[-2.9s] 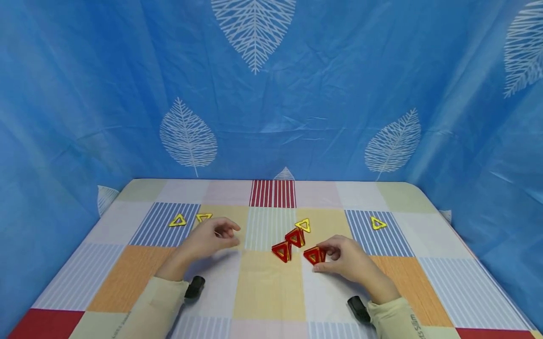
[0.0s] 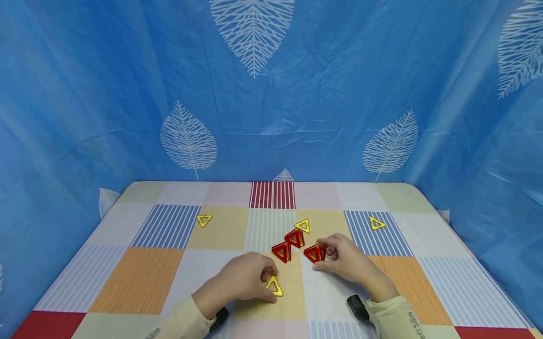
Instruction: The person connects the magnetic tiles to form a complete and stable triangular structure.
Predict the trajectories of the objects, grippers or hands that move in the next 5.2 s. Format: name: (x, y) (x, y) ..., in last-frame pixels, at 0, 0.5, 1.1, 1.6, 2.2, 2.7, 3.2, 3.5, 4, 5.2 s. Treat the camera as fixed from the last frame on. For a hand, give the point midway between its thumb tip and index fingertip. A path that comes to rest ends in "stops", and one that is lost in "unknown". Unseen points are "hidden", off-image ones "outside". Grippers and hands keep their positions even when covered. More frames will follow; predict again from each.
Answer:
yellow and red triangular magnetic tile: (204, 219) (204, 219) (204, 219) (204, 219) (203, 220) (209, 219) (219, 221) (240, 237) (263, 273) (268, 279)
left hand: (277, 292) (255, 249) (209, 220) (203, 222) (201, 222) (209, 219) (221, 218) (242, 234) (266, 275) (272, 288)
right hand: (317, 254) (302, 253) (274, 284) (276, 290) stops

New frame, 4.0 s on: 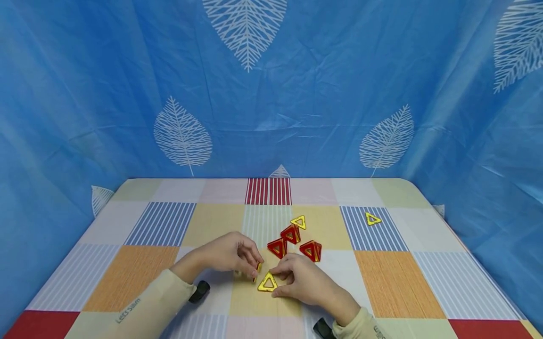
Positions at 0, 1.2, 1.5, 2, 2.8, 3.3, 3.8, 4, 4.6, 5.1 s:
yellow and red triangular magnetic tile: (300, 222) (300, 222) (300, 222) (300, 222) (298, 222) (305, 216) (309, 223) (306, 232) (282, 277) (277, 276)
left hand: (261, 271) (267, 284) stops
right hand: (272, 285) (273, 286) (272, 286) (309, 222) (303, 221) (309, 217) (312, 222) (308, 232) (285, 277) (278, 279)

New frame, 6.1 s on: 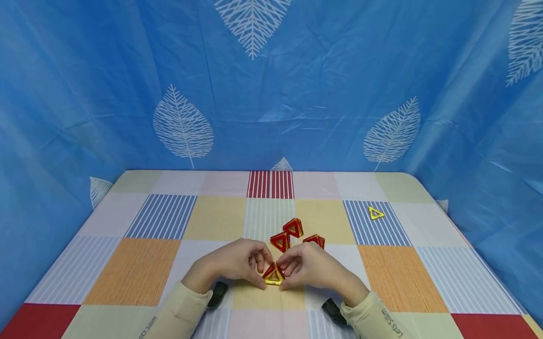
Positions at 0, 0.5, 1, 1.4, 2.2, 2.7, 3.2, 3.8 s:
right hand: (280, 279) (285, 278) (288, 268) (331, 229) (384, 215) (382, 217) (373, 215) unknown

